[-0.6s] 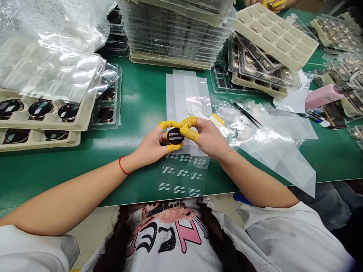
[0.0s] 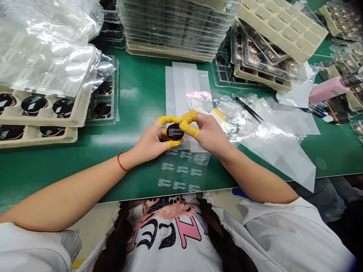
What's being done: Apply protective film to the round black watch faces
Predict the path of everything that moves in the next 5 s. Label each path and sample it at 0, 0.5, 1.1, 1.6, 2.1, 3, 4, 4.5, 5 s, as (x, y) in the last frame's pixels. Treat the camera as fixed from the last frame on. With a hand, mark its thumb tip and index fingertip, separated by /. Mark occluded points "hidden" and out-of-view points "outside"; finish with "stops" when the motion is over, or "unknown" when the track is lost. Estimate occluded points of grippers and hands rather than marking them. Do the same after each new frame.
small white and yellow scraper card: (217, 116) (216, 109) (215, 103) (180, 120) (173, 127) (188, 124) (174, 136) (176, 124) (179, 116)
right hand: (179, 125)/(183, 128) (195, 115)/(197, 111) (213, 107)/(218, 108) (180, 123)/(181, 124) (184, 128)/(175, 127) (193, 126)/(189, 124) (184, 137)/(180, 138) (184, 129)/(180, 129) (187, 121)/(183, 123)

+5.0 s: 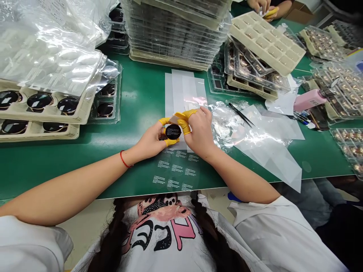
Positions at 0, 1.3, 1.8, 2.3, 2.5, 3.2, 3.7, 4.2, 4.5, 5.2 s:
round black watch face: (173, 131) outside hidden hidden hidden hidden hidden hidden hidden hidden
small white and yellow scraper card: (178, 118) hidden hidden hidden hidden (200, 108) stops
white wiping cloth: (192, 108) (192, 108) (192, 108) (192, 108) (192, 108) (192, 108) (177, 119) (170, 128) (171, 118) (180, 105)
round protective film with white text: (173, 131) outside hidden hidden hidden hidden hidden hidden hidden hidden
left hand: (178, 142)/(176, 123) (175, 134)/(172, 119) (174, 130)/(173, 120) (175, 128)/(174, 121) (173, 125)/(174, 118) (177, 138)/(172, 120) (177, 139)/(173, 123) (176, 138)/(172, 122) (177, 138)/(172, 123) (174, 136)/(169, 118)
right hand: (184, 122)/(181, 124) outside outside unknown

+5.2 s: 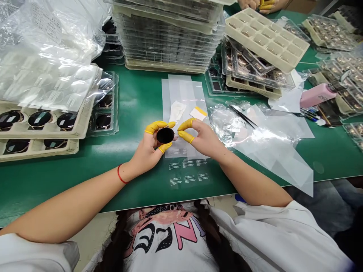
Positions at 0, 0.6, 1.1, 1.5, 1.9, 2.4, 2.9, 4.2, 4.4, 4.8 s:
round black watch face: (165, 135) (172, 141) (172, 142) (171, 142) (171, 142) (169, 138) (168, 138) (169, 137) (168, 137) (170, 139)
small white and yellow scraper card: (199, 114) (199, 114) (199, 114) (199, 114) (199, 114) (197, 114) (173, 132) (172, 148) (172, 142) (171, 143)
round protective film with white text: (175, 137) (172, 141) (172, 142) (171, 142) (171, 142) (169, 138) (168, 138) (169, 137) (168, 137) (170, 139)
left hand: (171, 145)/(166, 127) (176, 151)/(174, 132) (177, 151)/(174, 133) (177, 152)/(175, 133) (177, 152)/(175, 133) (176, 148)/(171, 131) stops
right hand: (179, 133)/(178, 133) (178, 135)/(182, 137) (176, 138)/(179, 139) (176, 138)/(179, 138) (178, 138)/(179, 138) (193, 117)/(198, 111) (180, 131)/(179, 130) (185, 142)/(175, 147) (179, 142)/(176, 142) (177, 145)/(174, 144)

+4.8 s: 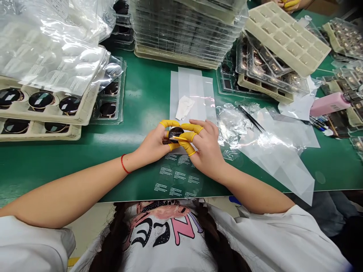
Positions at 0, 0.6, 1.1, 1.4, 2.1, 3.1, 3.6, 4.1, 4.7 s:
square black watch face: hidden hidden outside outside outside outside hidden (172, 113) (175, 132)
small white and yellow scraper card: (178, 138) (178, 127) (180, 123) (185, 127) (212, 114) (212, 111) stops
left hand: (181, 145)/(178, 127) (181, 144)/(179, 127) (182, 144)/(179, 127) (184, 147)/(179, 128) (183, 146)/(179, 128) (183, 144)/(178, 127) (183, 142)/(179, 131) (174, 135)/(167, 128) unknown
right hand: (183, 141)/(180, 139) (186, 132)/(181, 131) (189, 127)/(183, 129) (191, 131)/(182, 129) (212, 101)/(216, 103) outside unknown

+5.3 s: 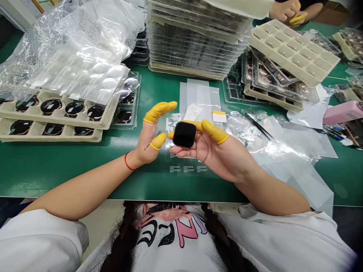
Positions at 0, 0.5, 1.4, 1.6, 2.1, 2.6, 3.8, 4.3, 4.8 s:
square black watch face: (184, 134) (188, 143) (188, 146) (188, 145) (188, 146) (186, 140) (193, 162) (191, 160) (192, 155)
left hand: (171, 139)/(169, 105) (191, 160)/(194, 132) (192, 161)/(195, 136) (192, 161)/(194, 136) (191, 160)/(195, 137) (193, 156)/(190, 132) (196, 176)/(196, 155) (194, 172)/(195, 151) (196, 171)/(193, 149)
right hand: (202, 114)/(178, 127) (205, 118)/(178, 132) (228, 115)/(230, 108) (230, 115)/(233, 108) (229, 117)/(230, 111) (229, 117)/(230, 110) (229, 116)/(230, 110) (229, 116)/(231, 110) (187, 159)/(184, 135)

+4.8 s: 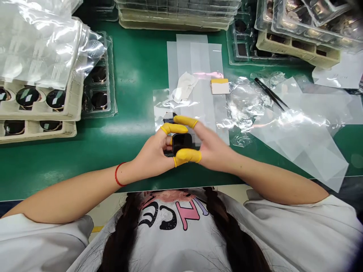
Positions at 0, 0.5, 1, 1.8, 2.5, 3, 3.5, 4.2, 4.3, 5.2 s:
square black watch face: (182, 144) (185, 148) (185, 135) hidden hidden hidden hidden hidden hidden hidden
left hand: (190, 160)/(184, 134) (193, 166)/(191, 133) (199, 160)/(193, 118) unknown
right hand: (176, 149)/(172, 119) (186, 137)/(168, 141) (223, 89)/(198, 95) (206, 96)/(195, 98) (204, 96)/(194, 98) (203, 96)/(193, 101) (202, 97)/(192, 103) (204, 94)/(193, 99) (206, 92)/(195, 97) (225, 82)/(222, 71)

